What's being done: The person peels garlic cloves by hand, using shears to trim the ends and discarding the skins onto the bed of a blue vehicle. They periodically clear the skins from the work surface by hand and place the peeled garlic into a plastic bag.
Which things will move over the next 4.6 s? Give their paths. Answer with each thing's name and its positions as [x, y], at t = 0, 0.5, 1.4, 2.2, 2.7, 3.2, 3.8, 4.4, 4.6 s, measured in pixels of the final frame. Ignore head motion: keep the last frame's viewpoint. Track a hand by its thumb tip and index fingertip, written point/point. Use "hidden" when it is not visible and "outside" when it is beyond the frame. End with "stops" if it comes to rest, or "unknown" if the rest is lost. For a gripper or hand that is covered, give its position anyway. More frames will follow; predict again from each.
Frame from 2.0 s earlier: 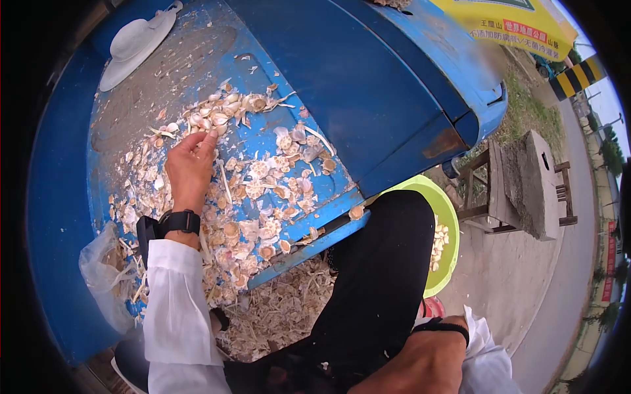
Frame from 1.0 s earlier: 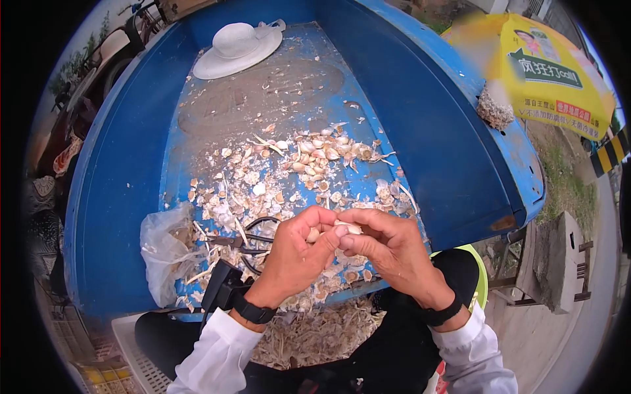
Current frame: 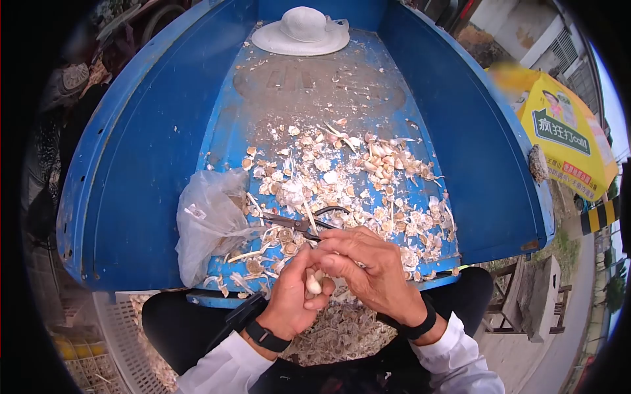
handful of garlic cloves: [314, 284] [290, 271] hidden [309, 284] [274, 277] [276, 270] [282, 276] [288, 272] [289, 264]
left hand: [303, 243]/[326, 261] [282, 230]/[290, 263] [304, 240]/[312, 264] [313, 252]/[324, 262] [276, 241]/[288, 247] [277, 235]/[289, 243] [275, 236]/[297, 251] [280, 235]/[295, 251] [284, 229]/[304, 230]
right hand: [330, 254]/[328, 235] [336, 148]/[339, 142] [324, 268]/[322, 261] unknown

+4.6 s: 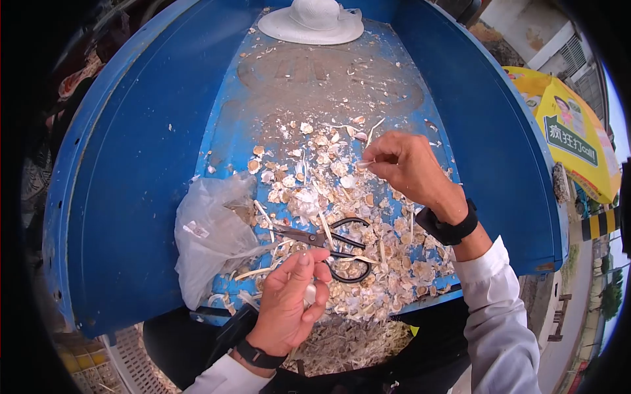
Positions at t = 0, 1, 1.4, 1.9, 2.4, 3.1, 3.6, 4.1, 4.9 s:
handful of garlic cloves: [310, 294] [300, 299] [305, 280] [336, 350] [303, 311] [293, 290] [304, 292] [317, 294] [324, 300]
left hand: [303, 254]/[325, 253] [294, 266]/[314, 272] [296, 249]/[315, 241] [325, 337]/[355, 340] [297, 272]/[310, 297] [283, 257]/[300, 268] [293, 260]/[311, 260] [304, 258]/[317, 276] [325, 272]/[340, 267]
right hand: [375, 168]/[371, 161] [365, 138]/[361, 133] [337, 214]/[319, 204] [375, 108]/[372, 104] [349, 120]/[349, 117] [342, 144]/[340, 144] [391, 159]/[388, 149] [400, 176]/[400, 171] [351, 284]/[344, 263]

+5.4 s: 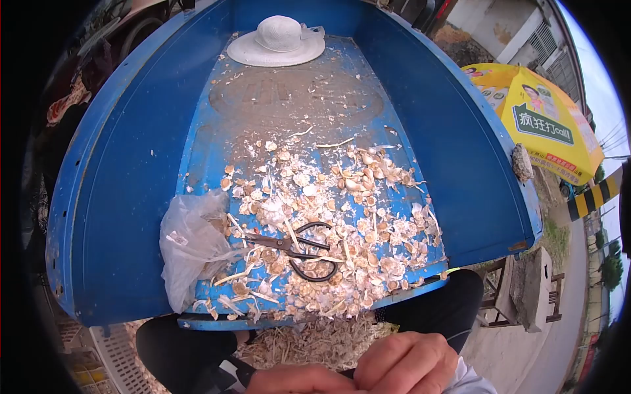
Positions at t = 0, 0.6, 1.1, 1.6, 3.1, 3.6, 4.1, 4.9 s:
few small garlic cloves: hidden hidden hidden hidden hidden [355, 264] [362, 234] [347, 231]
left hand: outside/[353, 370] outside outside [154, 382]/[148, 356] unknown
right hand: outside outside outside [371, 191]/[370, 188] unknown

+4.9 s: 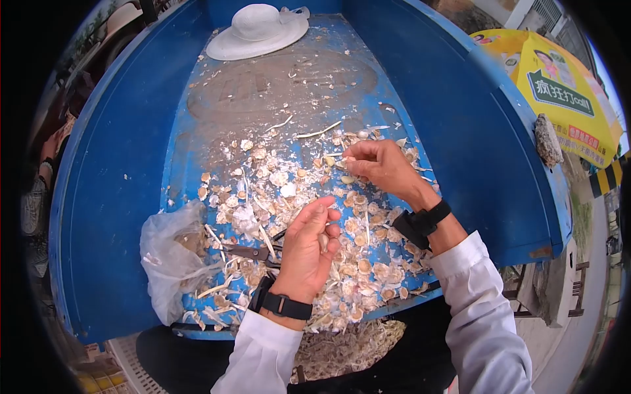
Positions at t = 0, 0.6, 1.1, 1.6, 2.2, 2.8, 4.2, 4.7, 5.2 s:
few small garlic cloves: [323, 239] [330, 237] [342, 234] hidden hidden hidden [337, 226] hidden hidden

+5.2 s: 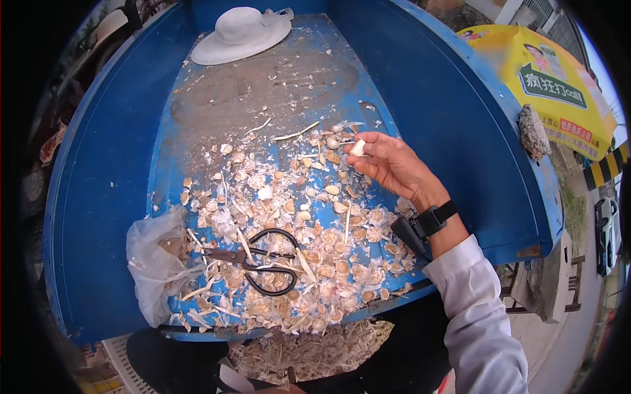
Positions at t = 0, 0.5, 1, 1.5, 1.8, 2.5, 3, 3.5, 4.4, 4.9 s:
handful of large garlic cloves: [358, 148] [301, 258] [298, 290] [295, 324] [294, 346] [290, 313] [287, 306] [275, 318] [185, 390] outside
garlic clove: hidden hidden hidden hidden [333, 143] [333, 143] [330, 151] [344, 253] hidden hidden
slender garlic clove: hidden hidden hidden hidden hidden hidden hidden hidden [330, 132] [285, 204]
left hand: outside [290, 257]/[314, 252] unknown
right hand: [365, 140]/[356, 136] [328, 288]/[321, 264] unknown

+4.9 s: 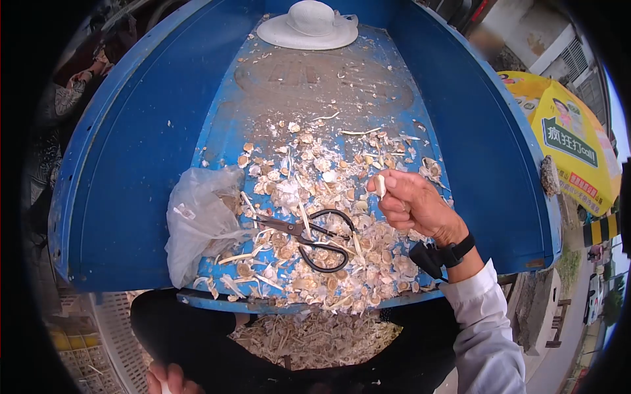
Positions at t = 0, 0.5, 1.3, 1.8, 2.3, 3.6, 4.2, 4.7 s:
handful of large garlic cloves: [165, 387] outside hidden hidden hidden hidden hidden hidden
handful of peeled garlic cloves: hidden hidden [354, 245] [339, 260] [336, 246] [326, 220] [339, 215] [340, 207]
left hand: [149, 373]/[162, 378] [192, 393]/[203, 393] [278, 288]/[319, 281] [329, 231]/[349, 234] [328, 215]/[348, 218] [318, 188]/[338, 194] [329, 192]/[343, 191] [334, 176]/[347, 179]
right hand: [389, 178]/[370, 189] [311, 355]/[292, 344] [362, 250]/[364, 241] [396, 213]/[395, 203] [369, 212]/[364, 205] [359, 175]/[356, 167] [370, 162]/[367, 160] [371, 147]/[366, 145]

